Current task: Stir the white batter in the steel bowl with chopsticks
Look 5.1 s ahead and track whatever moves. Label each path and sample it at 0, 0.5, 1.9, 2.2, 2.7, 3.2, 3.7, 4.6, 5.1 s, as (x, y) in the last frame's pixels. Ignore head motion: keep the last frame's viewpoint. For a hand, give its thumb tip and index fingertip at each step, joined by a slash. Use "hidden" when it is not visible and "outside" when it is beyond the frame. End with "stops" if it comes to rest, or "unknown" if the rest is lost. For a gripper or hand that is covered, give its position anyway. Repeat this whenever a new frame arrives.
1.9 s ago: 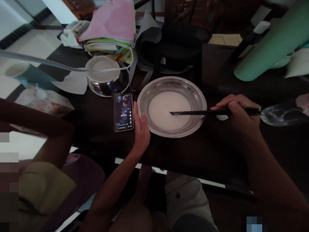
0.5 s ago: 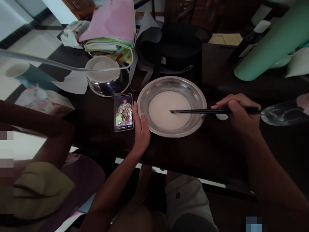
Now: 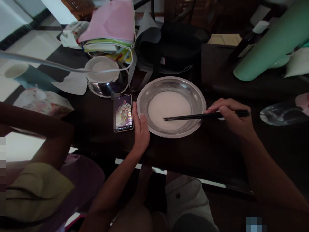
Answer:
pair of black chopsticks: (207, 116) (208, 110) (206, 110) (202, 112) (216, 111) (208, 115) (213, 110) (207, 111) (215, 113)
left hand: (143, 113)/(136, 100) (143, 113)/(136, 101) (143, 113)/(136, 101) (143, 114)/(136, 100) (120, 123)/(94, 104) (122, 124)/(107, 104) (108, 115)/(111, 108) stops
right hand: (217, 107)/(210, 110) (219, 106)/(211, 109) (217, 107)/(209, 109) (213, 108)/(206, 110) (222, 102)/(214, 105) (218, 106)/(210, 108) (222, 103)/(213, 107) (218, 106)/(210, 108) (221, 104)/(212, 107)

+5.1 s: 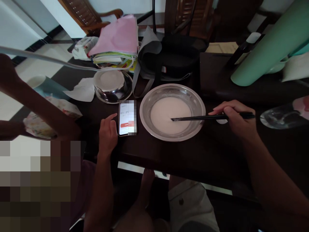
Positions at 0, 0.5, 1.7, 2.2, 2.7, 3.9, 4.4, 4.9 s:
pair of black chopsticks: (213, 117) (203, 117) (213, 114) (203, 116) (213, 116) (207, 118) (200, 117) (212, 111)
left hand: (112, 121)/(117, 114) (121, 126)/(125, 120) (116, 116)/(116, 108) (115, 116)/(120, 111) (128, 122)/(128, 109) unknown
right hand: (218, 109)/(210, 112) (213, 112)/(206, 115) (219, 107)/(211, 109) (215, 111)/(207, 113) (219, 108)/(210, 110) (217, 110)/(209, 112) (211, 115)/(204, 116) (218, 108)/(210, 111)

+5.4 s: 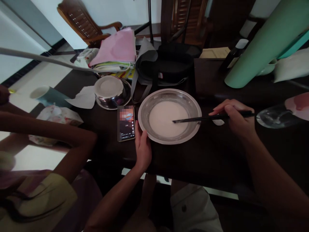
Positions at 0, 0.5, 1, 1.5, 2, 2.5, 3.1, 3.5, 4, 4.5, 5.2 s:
pair of black chopsticks: (213, 117) (198, 120) (209, 116) (199, 121) (207, 116) (202, 123) (211, 119) (208, 121) (199, 119) (209, 120) (211, 120)
right hand: (218, 107)/(209, 112) (209, 114)/(202, 117) (213, 110)/(206, 114) (210, 113)/(203, 116) (212, 110)/(205, 114) (211, 112)/(204, 115) (214, 109)/(207, 112) (213, 110)/(206, 113) (208, 115)/(201, 117) (213, 111)/(205, 114) (215, 110)/(206, 113)

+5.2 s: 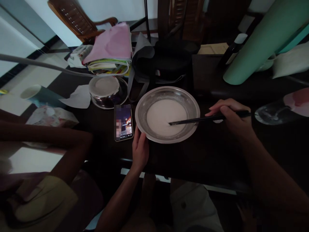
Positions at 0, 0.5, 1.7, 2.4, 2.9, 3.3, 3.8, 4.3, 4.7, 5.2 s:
pair of black chopsticks: (210, 119) (196, 121) (207, 117) (207, 117) (197, 122) (195, 119) (205, 116) (201, 122) (198, 122) (203, 117)
right hand: (213, 108)/(205, 111) (206, 114)/(200, 117) (211, 109)/(203, 111) (211, 109)/(203, 111) (206, 113)/(199, 115) (204, 115)/(197, 116) (209, 110)/(202, 111) (207, 112)/(201, 112) (207, 113)/(200, 114) (209, 111)/(202, 113)

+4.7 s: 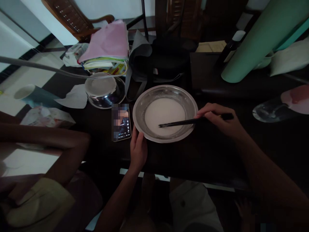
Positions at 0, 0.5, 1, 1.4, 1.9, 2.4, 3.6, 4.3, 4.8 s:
pair of black chopsticks: (196, 121) (201, 116) (200, 122) (196, 121) (202, 116) (200, 121) (195, 117) (194, 119) (203, 116)

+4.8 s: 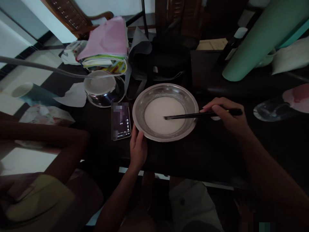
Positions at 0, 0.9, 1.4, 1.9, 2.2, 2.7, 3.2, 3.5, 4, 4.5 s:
pair of black chopsticks: (203, 115) (207, 113) (204, 106) (197, 110) (207, 101) (206, 106) (207, 106) (208, 101) stops
right hand: (208, 109)/(200, 111) (211, 100)/(205, 111) (206, 88)/(200, 105) (200, 100)/(196, 110) (206, 89)/(201, 102) (205, 93)/(200, 107) (205, 91)/(201, 106) (206, 89)/(202, 104) stops

